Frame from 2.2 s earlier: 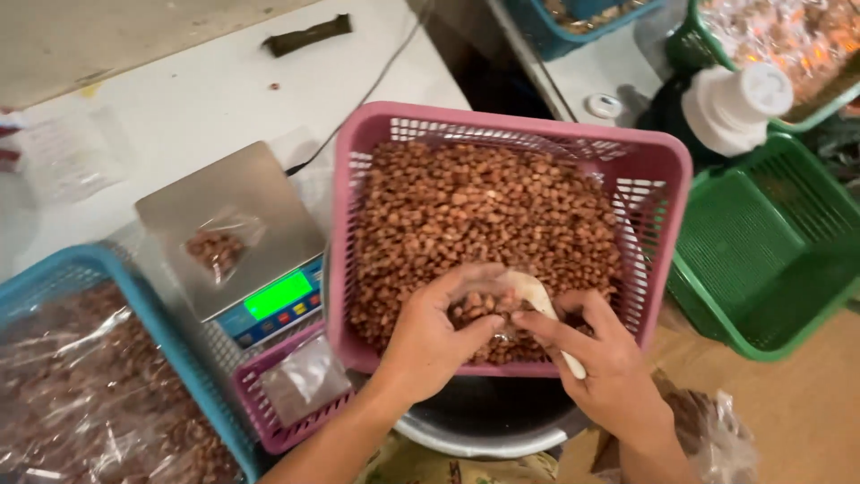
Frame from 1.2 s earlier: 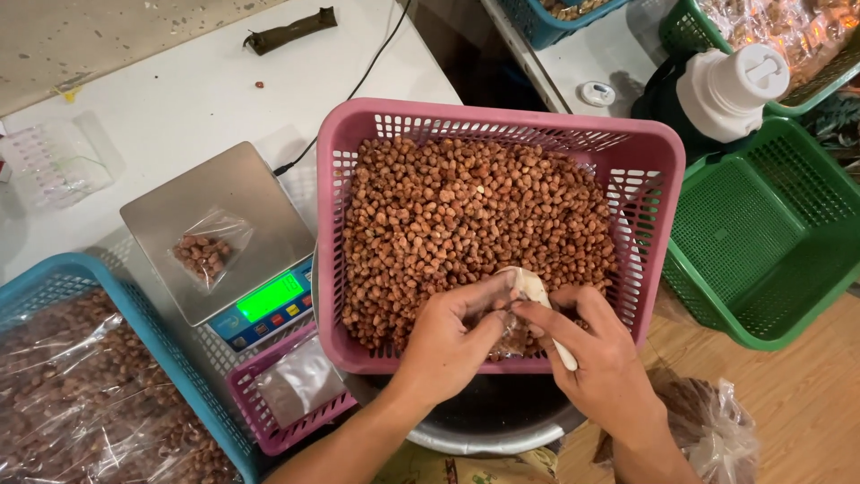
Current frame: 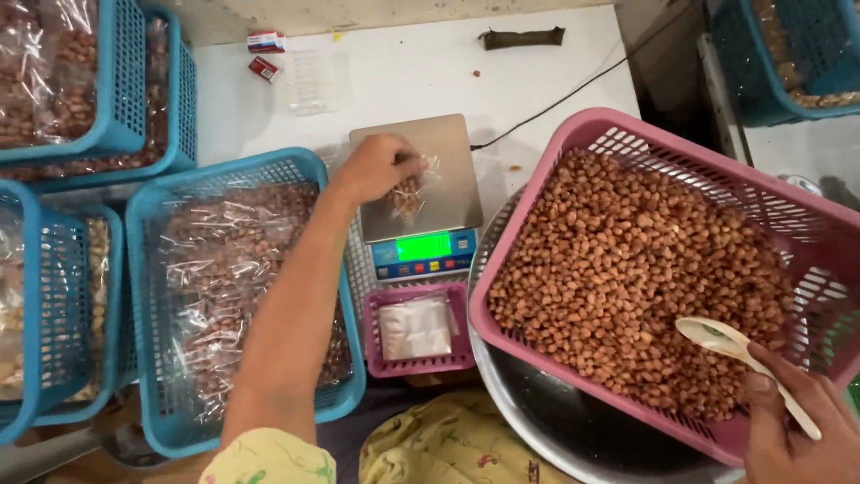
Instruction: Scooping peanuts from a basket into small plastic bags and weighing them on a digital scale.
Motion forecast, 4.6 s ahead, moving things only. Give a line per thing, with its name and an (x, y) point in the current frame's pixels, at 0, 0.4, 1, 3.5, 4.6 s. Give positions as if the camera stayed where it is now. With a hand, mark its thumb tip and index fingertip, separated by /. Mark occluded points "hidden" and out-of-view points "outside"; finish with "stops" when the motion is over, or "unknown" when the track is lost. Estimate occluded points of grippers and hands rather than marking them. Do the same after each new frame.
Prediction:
cream plastic spoon: (742, 355) (711, 334) (703, 331) (764, 331) (710, 332)
small clear peanut bag: (406, 198) (394, 172) (566, 290) hidden hidden
small clear peanut bag: (419, 172) (408, 194) stops
left hand: (427, 162)/(414, 167) (419, 186)/(392, 144) (570, 326)/(572, 248) (319, 301)/(323, 295) (510, 314)/(523, 305)
right hand: (754, 365)/(758, 349) (732, 347)/(732, 334) (726, 335)/(712, 325) (790, 342)/(780, 333) (736, 333)/(718, 330)

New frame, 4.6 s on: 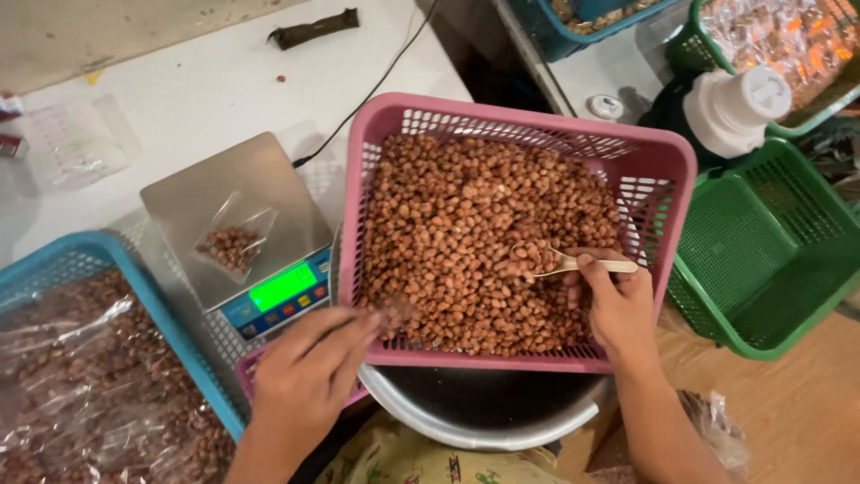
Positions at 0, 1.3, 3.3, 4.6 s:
cream plastic spoon: (564, 262) (625, 250) (573, 255) (568, 258)
small clear peanut bag: (388, 316) (472, 295) (216, 261) (216, 261)
left hand: (363, 336)/(373, 320) (489, 317)/(485, 272) (141, 398)/(120, 399) (321, 372)/(307, 379)
right hand: (583, 256)/(569, 257) (644, 264)/(645, 247) (600, 262)/(590, 242) (582, 250)/(575, 250)

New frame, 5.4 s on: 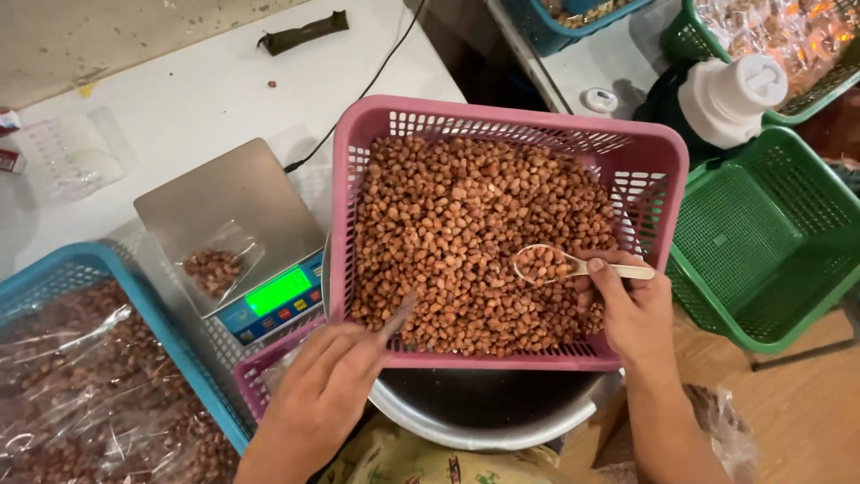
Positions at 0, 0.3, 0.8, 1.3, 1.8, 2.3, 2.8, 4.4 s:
cream plastic spoon: (578, 266) (580, 268) (581, 271) (626, 251) (554, 267) (553, 269) (598, 254) (574, 247)
small clear peanut bag: (396, 319) (465, 298) (498, 290) (486, 286) (430, 310) (471, 310) (306, 305) (222, 254)
left hand: (385, 368)/(388, 338) (439, 310)/(451, 300) (499, 286)/(497, 267) (506, 316)/(504, 285) (448, 341)/(441, 284) (476, 338)/(479, 281) (333, 300)/(339, 304) (86, 423)/(16, 437)
right hand: (592, 259)/(578, 256) (595, 261)/(579, 260) (593, 266)/(581, 258) (645, 254)/(637, 244) (571, 262)/(562, 259) (588, 285)/(556, 283) (622, 260)/(612, 245) (600, 255)/(591, 238)

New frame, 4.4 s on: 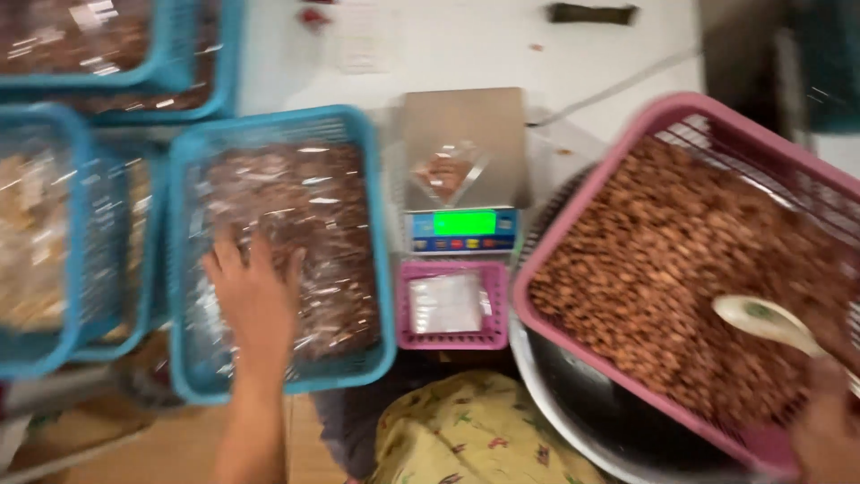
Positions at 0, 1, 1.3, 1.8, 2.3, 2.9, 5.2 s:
cream plastic spoon: (793, 333) (721, 312) (756, 325) (826, 356) outside (756, 337) (782, 321)
small clear peanut bag: hidden (481, 285) (632, 300) (714, 318) (735, 313) (626, 294) (435, 170)
left hand: (299, 246)/(260, 229) (469, 301)/(474, 270) (606, 290)/(617, 285) (708, 314)/(707, 305) (742, 356)/(742, 316) (643, 333)/(635, 282) (316, 257)/(281, 245)
right hand: (829, 356)/(819, 335) (742, 311)/(716, 305) (778, 328)/(759, 320) (853, 354)/(833, 341) outside (788, 343)/(766, 333) (816, 341)/(819, 323)

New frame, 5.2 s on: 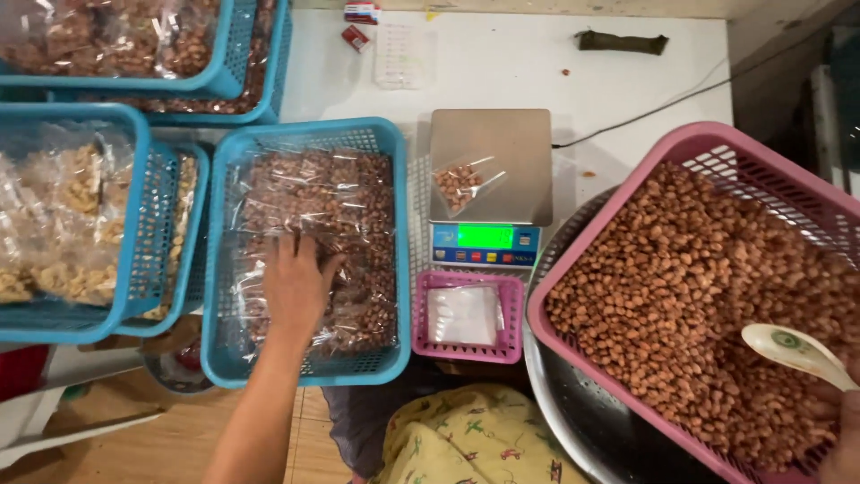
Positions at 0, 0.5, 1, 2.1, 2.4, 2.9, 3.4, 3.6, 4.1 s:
cream plastic spoon: (813, 360) (833, 384) (750, 363) (832, 370) outside (774, 360) (795, 356) (806, 356) (800, 344)
small clear peanut bag: hidden hidden (473, 303) (743, 355) (736, 349) (620, 311) (631, 328) (637, 328) (666, 335)
left hand: (342, 257)/(310, 243) (467, 323)/(456, 321) (482, 331)/(449, 331) (719, 344)/(731, 329) (744, 385)/(752, 348) (625, 331)/(640, 299) (630, 358)/(649, 307) (643, 365)/(659, 319) (656, 371)/(684, 301)
right hand: (849, 384)/(854, 366) outside/(857, 378) (774, 374)/(753, 362) (856, 378)/(841, 360) outside (804, 370)/(794, 366) (826, 361)/(802, 356) (831, 363)/(812, 352) (826, 377)/(807, 366)

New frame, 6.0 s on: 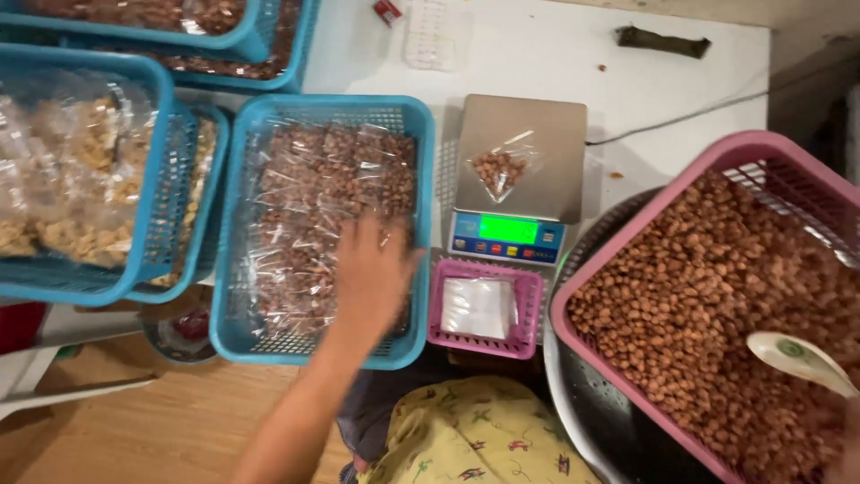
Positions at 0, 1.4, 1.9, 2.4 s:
cream plastic spoon: (810, 363) (816, 393) outside outside
small clear peanut bag: hidden (695, 360) (760, 368) (790, 372)
left hand: (423, 254)/(406, 228) (688, 328)/(688, 329) (760, 357)/(754, 347) (792, 403)/(800, 362)
right hand: (839, 391)/(810, 394) (842, 393)/(827, 386) outside outside

